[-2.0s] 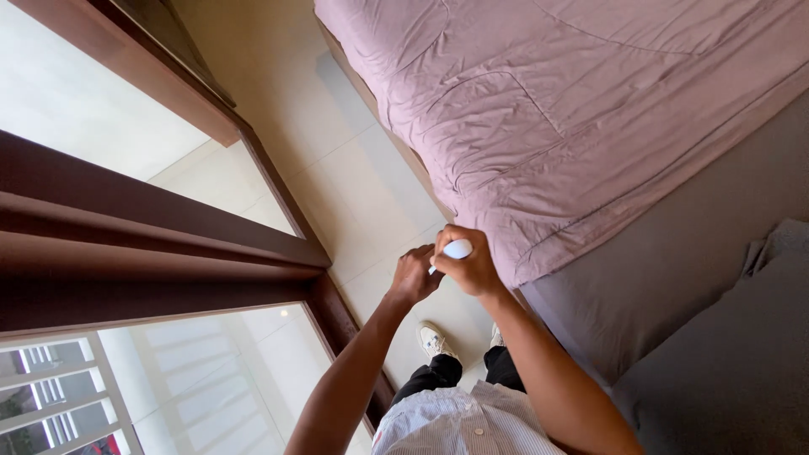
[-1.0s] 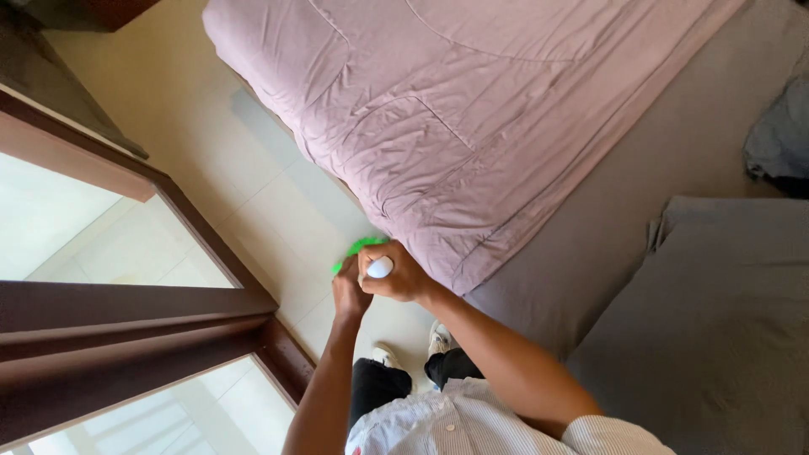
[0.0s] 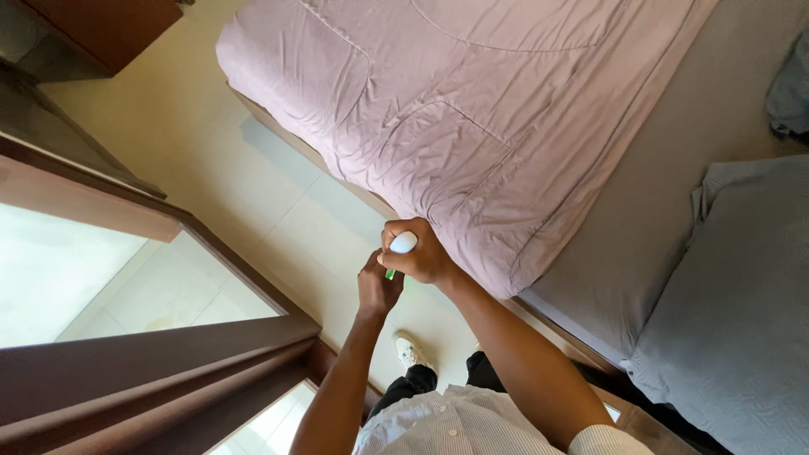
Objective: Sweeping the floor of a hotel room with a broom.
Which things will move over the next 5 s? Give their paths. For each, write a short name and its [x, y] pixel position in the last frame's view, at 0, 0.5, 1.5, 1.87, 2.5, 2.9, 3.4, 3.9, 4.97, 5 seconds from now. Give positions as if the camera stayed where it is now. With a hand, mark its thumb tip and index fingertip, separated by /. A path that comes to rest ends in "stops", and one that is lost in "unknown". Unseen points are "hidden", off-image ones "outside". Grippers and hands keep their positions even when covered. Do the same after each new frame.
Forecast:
broom with green bristles and pale blue handle: [397, 254] [384, 256] [384, 250] [391, 253] [386, 259] [379, 247] [383, 265] [379, 266] [341, 253] [341, 249]
left hand: [400, 266]/[395, 251] [393, 267]/[390, 257] [390, 268]/[385, 256] [388, 266]/[383, 253] [391, 273]/[387, 260] [390, 271]/[385, 256] [385, 277]/[376, 265] [383, 282]/[379, 271] [368, 271]/[361, 254] [367, 269]/[359, 251]
right hand: [383, 261]/[399, 259] [379, 271]/[389, 270] [378, 281]/[383, 276] [378, 273]/[387, 267] [379, 283]/[387, 278] [377, 291]/[384, 284] [368, 286]/[375, 282] [364, 279]/[376, 274] [370, 300]/[375, 294] [370, 298]/[376, 293]

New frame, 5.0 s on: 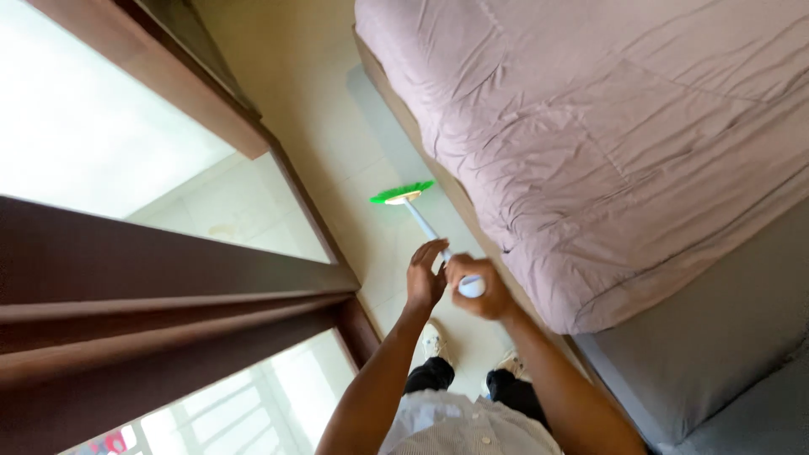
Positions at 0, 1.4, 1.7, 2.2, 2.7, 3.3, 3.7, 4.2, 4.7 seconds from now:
broom with green bristles and pale blue handle: [432, 236] [391, 248] [451, 287] [450, 238] [449, 243] [409, 242] [418, 205] [410, 183] [375, 198]
left hand: [444, 262]/[444, 243] [418, 275]/[415, 253] [458, 299]/[460, 280] [470, 268]/[473, 252] [466, 269]/[466, 255] [431, 263]/[430, 250] [459, 235]/[461, 216] [435, 213]/[434, 200] [402, 227]/[402, 213]
right hand: [453, 298]/[461, 295] [424, 301]/[433, 294] [457, 300]/[472, 297] [494, 308]/[506, 302] [489, 305]/[497, 296] [450, 280]/[456, 274] [462, 227]/[478, 225] [437, 231]/[443, 221] [397, 232]/[402, 223]

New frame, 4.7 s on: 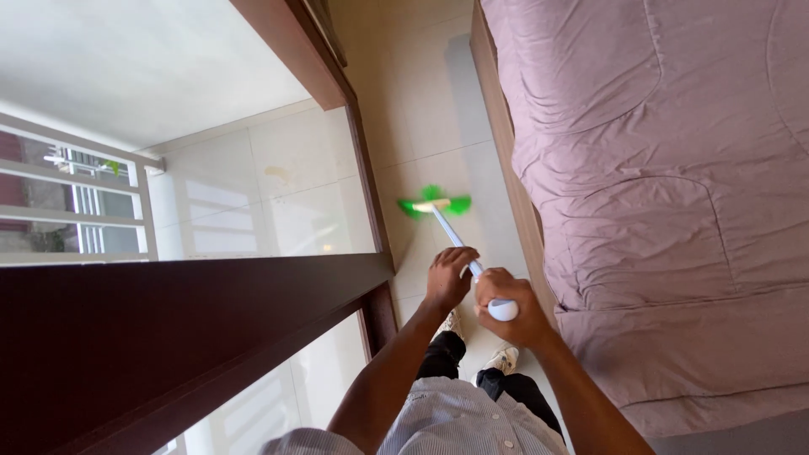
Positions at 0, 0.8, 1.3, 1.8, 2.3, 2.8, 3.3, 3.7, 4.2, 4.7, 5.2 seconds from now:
broom with green bristles and pale blue handle: [458, 243] [459, 224] [479, 240] [477, 315] [499, 304] [506, 286] [505, 257] [460, 218] [433, 167] [468, 161] [497, 139]
left hand: [470, 268]/[476, 256] [471, 259]/[476, 247] [488, 272]/[493, 258] [513, 309]/[516, 293] [530, 305]/[534, 284] [534, 296]/[537, 280] [524, 267]/[531, 248] [479, 229]/[484, 214] [460, 184]/[466, 173] [508, 183]/[511, 169] [545, 159]/[544, 143]
right hand: [477, 309]/[488, 307] [453, 312]/[469, 312] [473, 319]/[490, 318] [557, 307]/[568, 311] [588, 338]/[594, 330] [572, 364]/[583, 350] [579, 331]/[593, 326] [515, 247]/[523, 247] [479, 156]/[487, 161] [532, 164]/[548, 164] [595, 114]/[615, 121]

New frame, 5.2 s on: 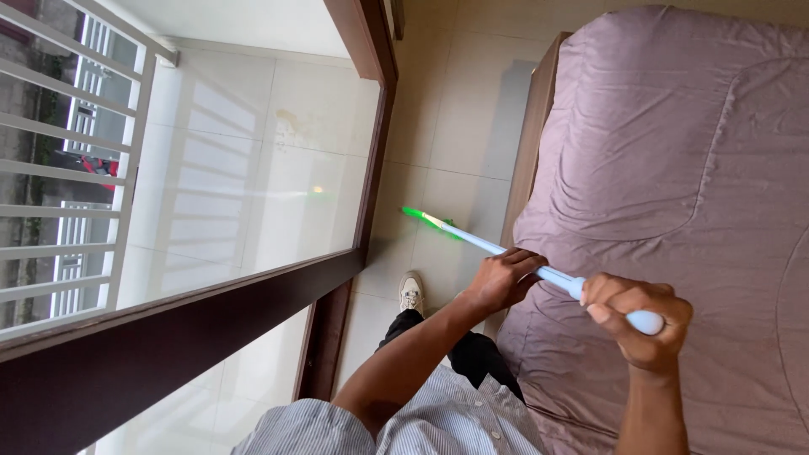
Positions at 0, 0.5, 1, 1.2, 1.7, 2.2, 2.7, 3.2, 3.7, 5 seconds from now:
broom with green bristles and pale blue handle: [498, 250] [534, 230] [530, 205] [512, 214] [495, 141] [485, 120] [439, 105] [474, 84] [519, 56] outside
left hand: [539, 277]/[545, 262] [543, 265]/[555, 247] [523, 239]/[539, 227] [523, 248]/[532, 231] [500, 185]/[505, 171] [473, 173]/[491, 155] [447, 160]/[456, 145] [497, 155]/[507, 138] [509, 126]/[526, 109] [542, 11]/outside
right hand: [594, 309]/[609, 326] [573, 331]/[603, 333] [541, 307]/[563, 306] [562, 306]/[588, 304] [487, 228]/[512, 231] [460, 182]/[481, 185] [447, 148]/[468, 152] [504, 131]/[520, 136] [510, 126]/[533, 131] outside

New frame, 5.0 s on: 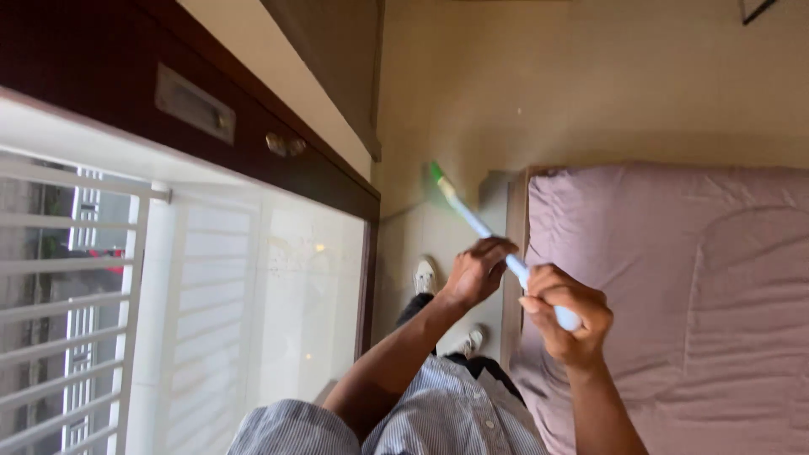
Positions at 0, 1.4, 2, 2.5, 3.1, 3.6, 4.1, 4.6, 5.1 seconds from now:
broom with green bristles and pale blue handle: [487, 234] [470, 176] [498, 155] [533, 93] [531, 32] [558, 24] [547, 48] [597, 35] [654, 20]
left hand: [502, 262]/[513, 249] [495, 222]/[506, 208] [519, 193]/[531, 182] [545, 141]/[564, 117] [563, 90]/[571, 72] [555, 73]/[566, 61] [539, 90]/[546, 78] [587, 81]/[591, 68] [641, 67]/[644, 48]
right hand: [525, 298]/[537, 306] [517, 229]/[531, 231] [563, 175]/[582, 186] [666, 81]/[667, 102] outside outside outside outside outside

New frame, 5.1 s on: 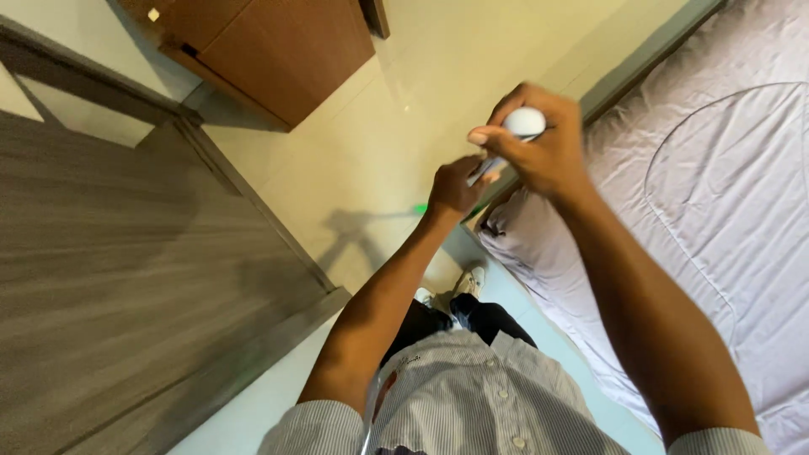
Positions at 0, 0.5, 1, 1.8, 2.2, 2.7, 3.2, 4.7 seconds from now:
broom with green bristles and pale blue handle: [483, 171] [454, 143] [351, 184] [310, 157] [331, 168] [322, 171] [342, 125] [330, 43]
left hand: [498, 170]/[487, 152] [467, 152]/[471, 131] [376, 186]/[376, 176] [345, 164]/[339, 152] [349, 177]/[352, 159] [341, 178]/[343, 160] [376, 138]/[379, 124] [366, 72]/[370, 52]
right hand: [474, 130]/[493, 129] [480, 104]/[493, 107] [325, 167]/[333, 162] [262, 141]/[259, 129] [298, 140]/[308, 138] [320, 133]/[322, 133] [305, 82]/[312, 76] outside

